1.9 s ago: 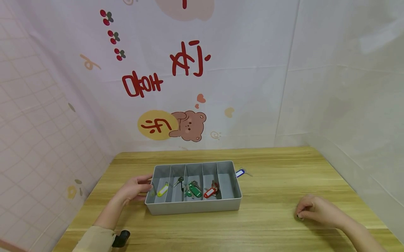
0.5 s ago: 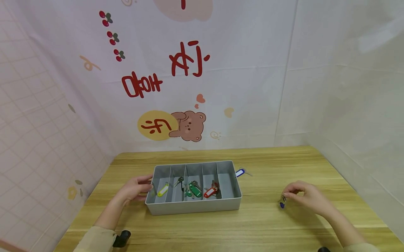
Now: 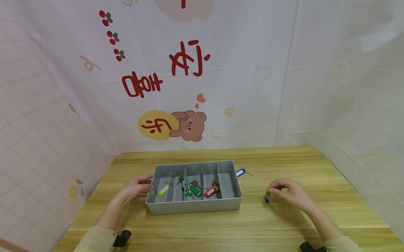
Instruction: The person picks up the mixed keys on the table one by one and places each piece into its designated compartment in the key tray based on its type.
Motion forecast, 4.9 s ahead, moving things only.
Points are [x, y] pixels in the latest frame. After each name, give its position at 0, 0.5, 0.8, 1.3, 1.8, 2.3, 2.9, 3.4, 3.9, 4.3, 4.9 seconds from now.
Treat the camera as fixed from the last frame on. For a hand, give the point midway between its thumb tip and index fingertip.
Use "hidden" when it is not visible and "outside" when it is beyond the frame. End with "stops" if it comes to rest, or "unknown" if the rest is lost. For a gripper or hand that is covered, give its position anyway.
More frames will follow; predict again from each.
key with blue tag: [267, 198] [259, 189] [254, 183] [246, 177] [238, 175] [234, 175] [229, 176] [225, 182] stops
right hand: [271, 192] [263, 183] [257, 177] [247, 169] [238, 167] [233, 167] [231, 168] [230, 164] [236, 163] [239, 161] [238, 157]

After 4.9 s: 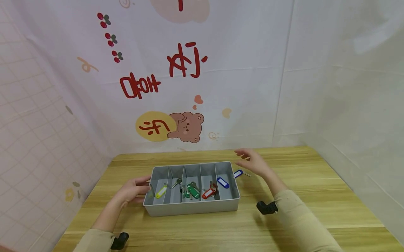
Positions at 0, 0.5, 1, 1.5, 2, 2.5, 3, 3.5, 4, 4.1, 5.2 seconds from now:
key with blue tag: [239, 174] [239, 174] [239, 174] [239, 174] [239, 174] [238, 174] [240, 172] [245, 171] [245, 165] [245, 161] [238, 162]
right hand: [236, 157] [240, 161] [241, 165] [240, 168] [240, 170] [241, 171] [242, 170] [247, 165] [247, 158] [247, 157] [240, 156]

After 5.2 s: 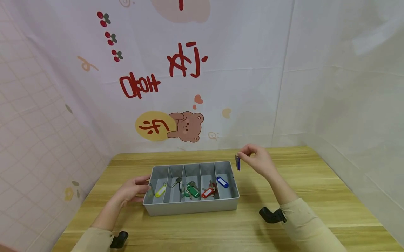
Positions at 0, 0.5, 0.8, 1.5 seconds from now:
key with blue tag: [238, 162] [235, 170] [233, 175] [231, 180]
right hand: [239, 156] [236, 163] [234, 168] [233, 174]

